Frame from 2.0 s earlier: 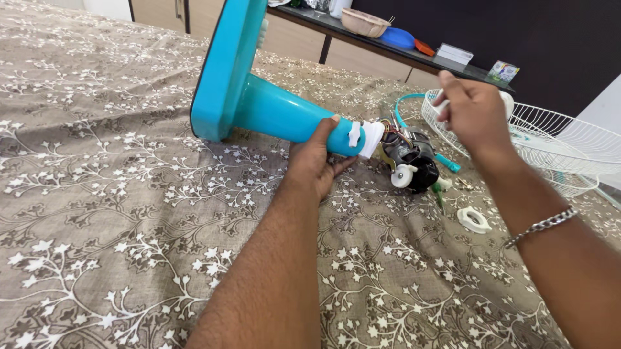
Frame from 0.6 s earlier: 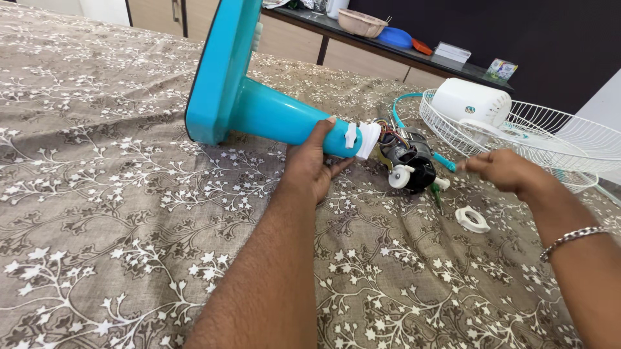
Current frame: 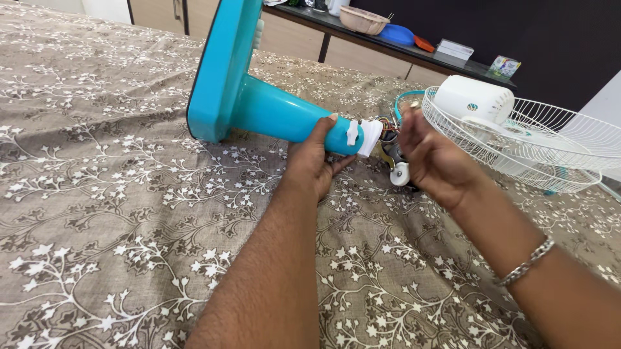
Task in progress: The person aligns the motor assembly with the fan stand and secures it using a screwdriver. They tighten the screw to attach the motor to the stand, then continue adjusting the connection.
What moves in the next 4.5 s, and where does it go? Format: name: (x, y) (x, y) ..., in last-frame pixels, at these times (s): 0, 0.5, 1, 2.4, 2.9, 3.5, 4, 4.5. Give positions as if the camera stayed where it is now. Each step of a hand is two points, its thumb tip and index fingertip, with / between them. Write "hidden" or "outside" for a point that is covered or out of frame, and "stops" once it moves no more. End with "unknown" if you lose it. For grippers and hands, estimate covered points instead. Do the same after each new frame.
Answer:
small metal bolt: (411, 106) (367, 149) (370, 142) (378, 144) (382, 162) (376, 152) (375, 147) (380, 149)
right hand: (420, 114)/(405, 110) (376, 139)/(375, 169) (379, 142)/(363, 159) (384, 141)/(383, 168) (389, 151)/(375, 168) (390, 144)/(381, 162) (374, 151)/(357, 160) (387, 153)/(384, 172)

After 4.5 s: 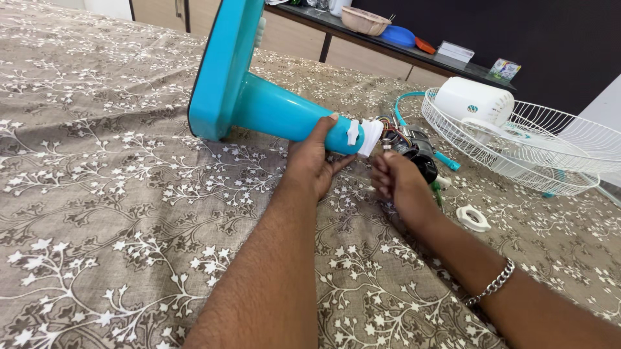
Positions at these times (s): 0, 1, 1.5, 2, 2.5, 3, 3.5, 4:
small metal bolt: (382, 148) (369, 149) (377, 151) (379, 154) (377, 147) (379, 150) (372, 160) (365, 152)
right hand: (389, 152)/(386, 172) (377, 157)/(367, 170) (388, 156)/(387, 170) (377, 155)/(382, 177) (377, 150)/(376, 175) (376, 156)/(378, 174) (379, 156)/(383, 169) (373, 159)/(376, 163)

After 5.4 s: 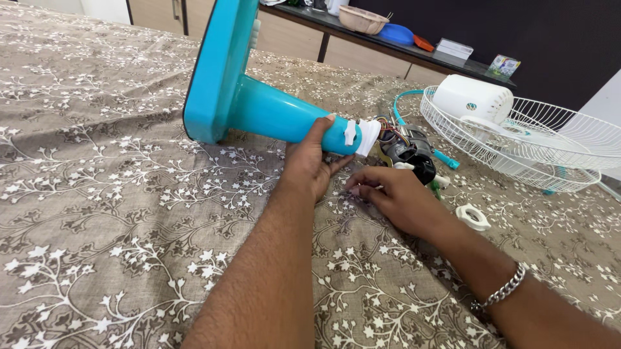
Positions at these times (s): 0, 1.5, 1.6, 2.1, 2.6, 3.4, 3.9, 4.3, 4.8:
small metal bolt: (350, 192) (353, 179) (356, 183) (358, 183) (356, 174) (352, 168) (365, 160) (367, 164) (356, 167)
right hand: (359, 191)/(352, 185) (359, 184)/(356, 172) (356, 187)/(357, 170) (363, 188)/(359, 180) (359, 183)/(360, 166) (363, 177)/(358, 164) (372, 167)/(361, 156) (371, 167)/(362, 160) (363, 175)/(358, 162)

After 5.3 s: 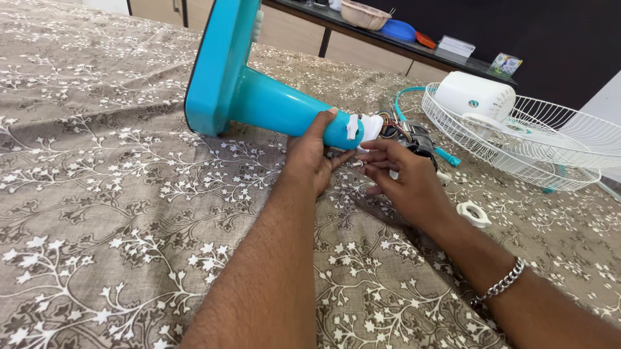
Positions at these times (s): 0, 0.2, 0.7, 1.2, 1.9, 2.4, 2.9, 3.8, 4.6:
small metal bolt: (363, 158) (360, 160) (366, 157) (374, 155) (398, 135) (397, 140) (388, 140) (367, 149) (389, 145)
right hand: (369, 169)/(364, 155) (369, 170)/(364, 159) (374, 165)/(365, 149) (379, 160)/(373, 148) (393, 147)/(395, 125) (392, 145)/(396, 132) (391, 147)/(389, 134) (378, 158)/(377, 152) (382, 157)/(378, 142)

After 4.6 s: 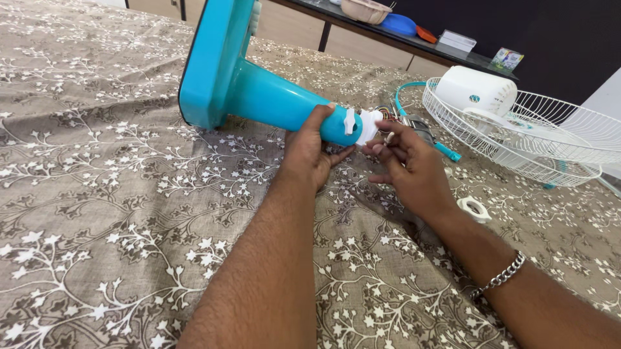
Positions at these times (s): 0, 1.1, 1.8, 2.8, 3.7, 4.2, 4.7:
small metal bolt: (388, 139) (365, 162) (371, 157) (377, 158) (361, 156) (350, 175) (338, 193)
right hand: (381, 151)/(377, 136) (369, 164)/(369, 157) (368, 167)/(369, 150) (367, 164)/(373, 155) (369, 160)/(363, 164) (366, 170)/(364, 177) (358, 175)/(354, 179)

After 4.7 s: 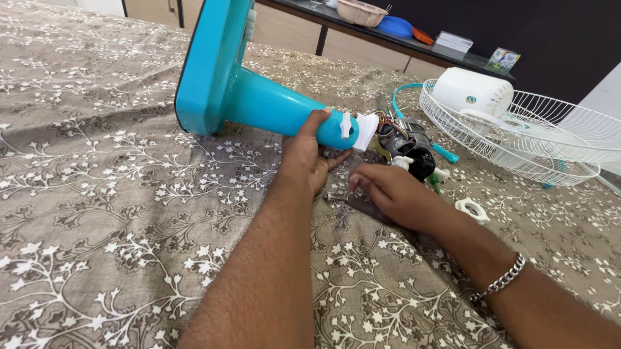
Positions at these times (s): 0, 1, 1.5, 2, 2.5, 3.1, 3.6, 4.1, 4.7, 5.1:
turquoise fan stand: (243, 93) (244, 95) (244, 97) (243, 96) (243, 95) (243, 95) (305, 55) (332, 95) (328, 102) (326, 103)
black and silver fan motor assembly: (408, 151) (408, 151) (408, 151) (408, 151) (408, 151) (411, 148) (447, 144) (481, 153) (473, 160) (467, 163)
left hand: (326, 111)/(319, 115) (326, 112)/(320, 115) (328, 113)/(319, 115) (326, 112)/(320, 116) (327, 112)/(319, 115) (330, 109)/(325, 112) (381, 94)/(367, 90) (407, 118)/(397, 118) (405, 123)/(398, 126) (401, 124)/(398, 127)
right hand: (356, 181)/(353, 185) (376, 161)/(370, 169) (367, 181)/(365, 171) (376, 160)/(370, 149) (457, 118)/(444, 130) (402, 159)/(437, 146) (438, 155)/(472, 143) (469, 172)/(515, 152) (481, 153)/(507, 150) (473, 129)/(458, 143)

